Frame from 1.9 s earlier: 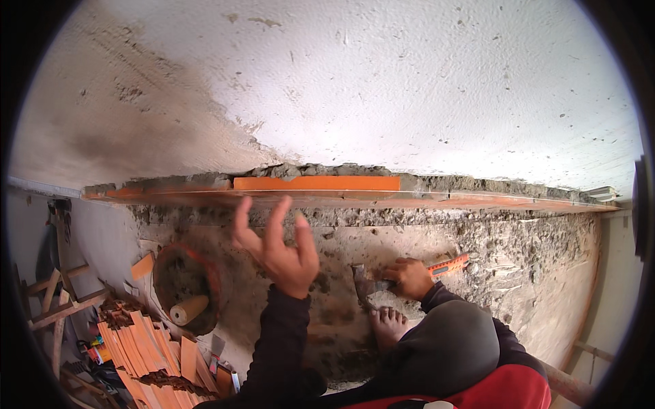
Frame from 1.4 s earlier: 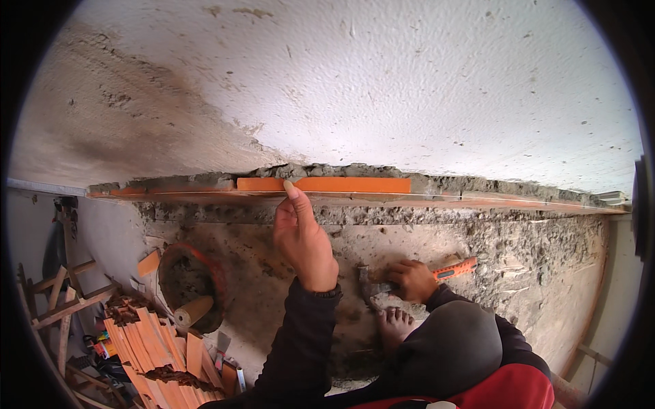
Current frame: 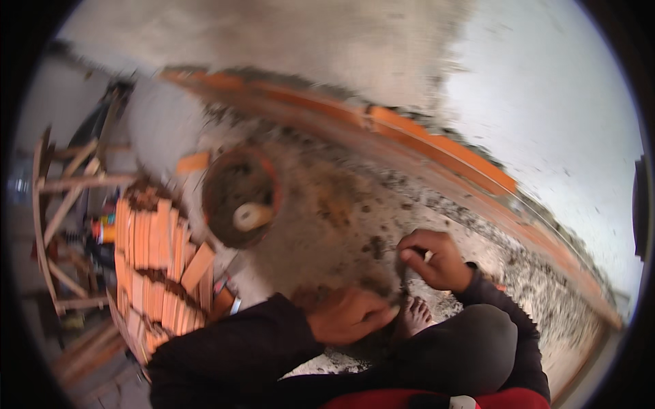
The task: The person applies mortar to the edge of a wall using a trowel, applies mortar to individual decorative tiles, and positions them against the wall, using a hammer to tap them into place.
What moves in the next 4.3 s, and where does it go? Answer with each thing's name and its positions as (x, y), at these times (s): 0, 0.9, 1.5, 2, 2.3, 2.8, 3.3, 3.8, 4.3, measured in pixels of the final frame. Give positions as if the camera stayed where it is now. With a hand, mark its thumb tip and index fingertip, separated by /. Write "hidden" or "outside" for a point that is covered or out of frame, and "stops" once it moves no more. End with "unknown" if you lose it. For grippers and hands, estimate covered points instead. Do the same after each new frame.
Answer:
steel trowel with wooden handle: (256, 215) (260, 197) (319, 233) (292, 216) (365, 216) (386, 175) (453, 200) (504, 230) (382, 308)
left hand: (385, 319)/(376, 318) (311, 361)/(305, 350) (311, 362)/(303, 354) (305, 361)/(308, 349) (302, 361)/(300, 350) (299, 354)/(299, 347) (299, 348)/(298, 348) (313, 334)/(305, 339) (321, 337)/(310, 337)
right hand: (401, 258)/(400, 251) (309, 209)/(323, 205) (366, 247)/(386, 258) (350, 229)/(334, 212) (403, 254)/(399, 238) (408, 212)/(415, 204) (467, 238)/(470, 239) (502, 266)/(507, 268) (461, 314)/(464, 301)

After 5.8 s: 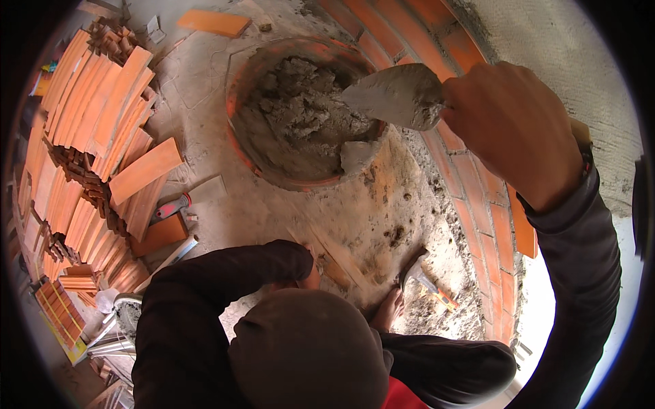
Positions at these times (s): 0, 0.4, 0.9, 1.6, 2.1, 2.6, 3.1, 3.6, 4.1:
steel trowel with wooden handle: (407, 98) (394, 126) (438, 238) (486, 219) (496, 235) (500, 251) (493, 236) (443, 276) (471, 193)
left hand: (317, 304)/(292, 288) (322, 306)/(299, 304) (308, 299)/(290, 273) (306, 296)/(280, 282) (309, 295)/(280, 288) (309, 293)/(280, 288) (309, 293)/(285, 286) (312, 293)/(288, 289) (307, 292)/(286, 289)
right hand: (449, 105)/(464, 98) (430, 131)/(451, 137) (487, 284)/(493, 279) (501, 256)/(503, 256) (502, 275)/(505, 275) (513, 282)/(514, 281) (501, 275)/(504, 276) (485, 293)/(488, 289) (485, 235)/(487, 236)

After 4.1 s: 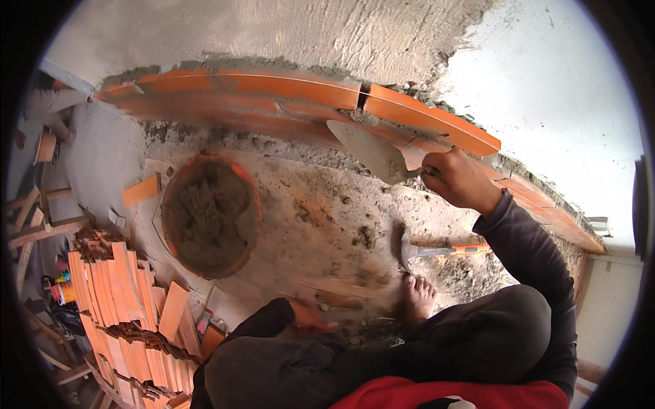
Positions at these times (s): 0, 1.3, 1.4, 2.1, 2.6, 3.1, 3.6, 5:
steel trowel with wooden handle: (379, 156) (363, 178) (362, 176) (385, 168) (372, 163) (351, 147) (367, 220) (405, 157)
left hand: (334, 327)/(324, 332) (333, 328)/(316, 338) (333, 328)/(316, 338) (332, 334)/(308, 307) (330, 340)/(312, 312) (319, 340)/(305, 308) (322, 340)/(307, 308) (336, 333)/(315, 300)
right hand: (428, 177)/(433, 175) (406, 201)/(407, 198) (406, 200)/(407, 196) (426, 197)/(430, 194) (422, 196)/(422, 194) (393, 180)/(395, 177) (424, 226)/(424, 218) (450, 196)/(455, 193)

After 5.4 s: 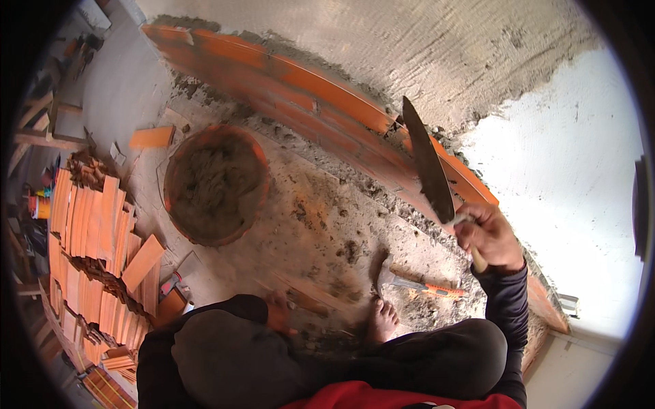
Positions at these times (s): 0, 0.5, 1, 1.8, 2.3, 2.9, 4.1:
steel trowel with wooden handle: (434, 176) (323, 166) (197, 162) (221, 211) (225, 171) (220, 183) (233, 173)
left hand: (291, 331)/(283, 297) (302, 313)/(299, 299) (312, 312)/(320, 301) (316, 311)/(320, 297) (317, 309)/(322, 299) (320, 310)/(323, 298) (317, 314)/(323, 302)
right hand: (456, 232)/(453, 235) (398, 215)/(408, 201) (223, 160)/(234, 147) (244, 208)/(261, 196) (267, 179)/(276, 165) (245, 174)/(251, 157) (281, 179)/(263, 166)

